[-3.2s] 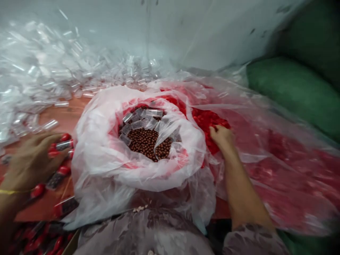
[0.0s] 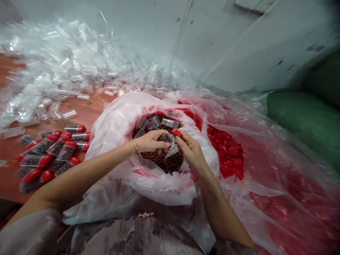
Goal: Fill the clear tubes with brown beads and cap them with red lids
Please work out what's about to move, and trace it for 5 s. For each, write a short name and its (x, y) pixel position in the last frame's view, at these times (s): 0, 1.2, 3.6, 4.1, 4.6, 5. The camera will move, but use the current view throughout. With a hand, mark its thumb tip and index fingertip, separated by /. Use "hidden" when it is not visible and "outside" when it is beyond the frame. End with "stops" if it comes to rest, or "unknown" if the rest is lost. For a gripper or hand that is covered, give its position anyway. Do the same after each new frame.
red lid: (176, 133) (167, 137) hidden hidden hidden hidden
clear plastic tube: hidden hidden (151, 144) (153, 150) (155, 157) (156, 162)
red lid: hidden hidden (231, 150) (191, 138) (195, 137) (196, 137)
right hand: (178, 137)/(171, 131) (175, 145)/(168, 133) (223, 147)/(227, 149) (192, 137)/(194, 139) stops

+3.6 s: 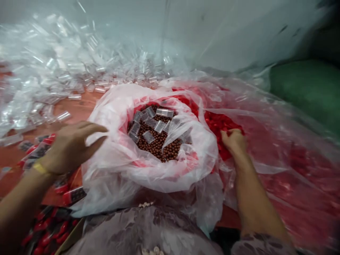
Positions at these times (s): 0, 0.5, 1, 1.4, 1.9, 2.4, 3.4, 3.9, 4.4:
clear plastic tube: (149, 137) (151, 142) (154, 148) (156, 154) (158, 129) (160, 128) (161, 138) (149, 136) hidden
red lid: (229, 132) (183, 125) (188, 123) (189, 123) (186, 126) (169, 121) (162, 137) (160, 134) hidden
right hand: (221, 131)/(225, 132) (183, 124)/(187, 125) (185, 123)/(187, 126) (186, 123)/(188, 125) (186, 124)/(181, 123) (172, 120)/(165, 118) (164, 108)/(147, 111) (199, 106)/(174, 106) (217, 144)/(215, 143)

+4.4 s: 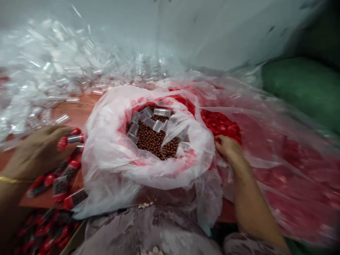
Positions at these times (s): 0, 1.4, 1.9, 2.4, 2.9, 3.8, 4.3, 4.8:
clear plastic tube: (133, 136) (155, 153) (159, 125) (159, 129) (159, 128) (159, 144) hidden hidden
red lid: (217, 140) (180, 126) (178, 123) (170, 117) (162, 121) (160, 142) hidden hidden
right hand: (213, 141)/(212, 141) (176, 129)/(175, 124) (177, 126)/(174, 125) (170, 119)/(163, 116) (165, 126)/(157, 119) (155, 117)/(143, 113) (217, 121)/(210, 118) (215, 133)/(216, 130)

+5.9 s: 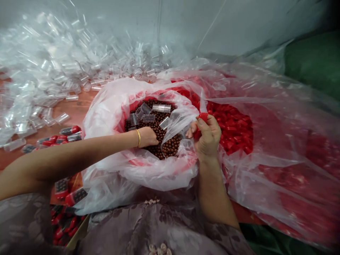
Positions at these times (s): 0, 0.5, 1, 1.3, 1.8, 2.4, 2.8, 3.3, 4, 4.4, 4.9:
clear plastic tube: hidden (161, 132) (161, 128) (159, 126) (158, 127) (157, 127) (155, 125) (151, 125) (160, 138) (157, 136) (113, 143)
red lid: (203, 118) (196, 118) (176, 118) (167, 120) (166, 122) (168, 122) (163, 120) (157, 121) (166, 136) (165, 134) (122, 140)
left hand: (151, 142)/(152, 145) (162, 142)/(166, 134) (163, 135)/(166, 129) (162, 132)/(162, 129) (162, 136)/(161, 130) (158, 137)/(158, 132) (161, 134)/(160, 129) (160, 133)/(156, 129) (158, 143)/(157, 141) (160, 139)/(158, 136) unknown
right hand: (198, 120)/(198, 120) (192, 119)/(192, 121) (174, 122)/(169, 116) (166, 124)/(157, 118) (164, 129)/(156, 118) (166, 129)/(160, 117) (166, 128)/(156, 116) (164, 130)/(151, 118) (158, 102)/(144, 105) (170, 98)/(145, 103) (228, 144)/(228, 140)

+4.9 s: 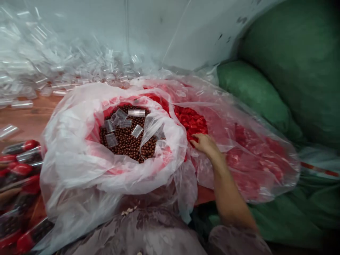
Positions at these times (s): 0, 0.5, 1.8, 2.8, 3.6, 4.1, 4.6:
clear plastic tube: (89, 154) outside stops
red lid: (98, 149) (11, 172) stops
clear plastic tube: hidden (123, 125) hidden (131, 127) (130, 129) (126, 127) (127, 130)
red lid: hidden (200, 134) (165, 121) (151, 122) (141, 120) (131, 124) (133, 128)
right hand: (194, 140)/(193, 136) (199, 133)/(194, 130) (167, 129)/(163, 126) (159, 126)/(155, 125) (148, 126)/(143, 117) (141, 132)/(133, 116) (142, 136)/(133, 125)

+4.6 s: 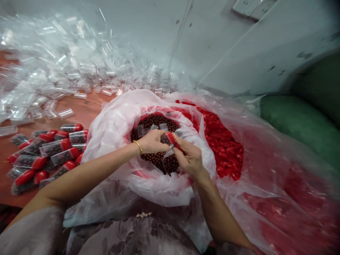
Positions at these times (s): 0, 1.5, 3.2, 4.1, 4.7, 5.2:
clear plastic tube: (165, 138) hidden (63, 153) stops
red lid: (171, 138) hidden (76, 148) stops
clear plastic tube: hidden (139, 142) (162, 138) (164, 138) (164, 136) (165, 135)
red lid: hidden (220, 156) (195, 139) (185, 136) (189, 136) (188, 135)
right hand: (174, 148)/(169, 135) (216, 155)/(215, 154) (194, 141)/(187, 138) (176, 140)/(176, 138) (186, 125)/(179, 131) (179, 130)/(174, 133)

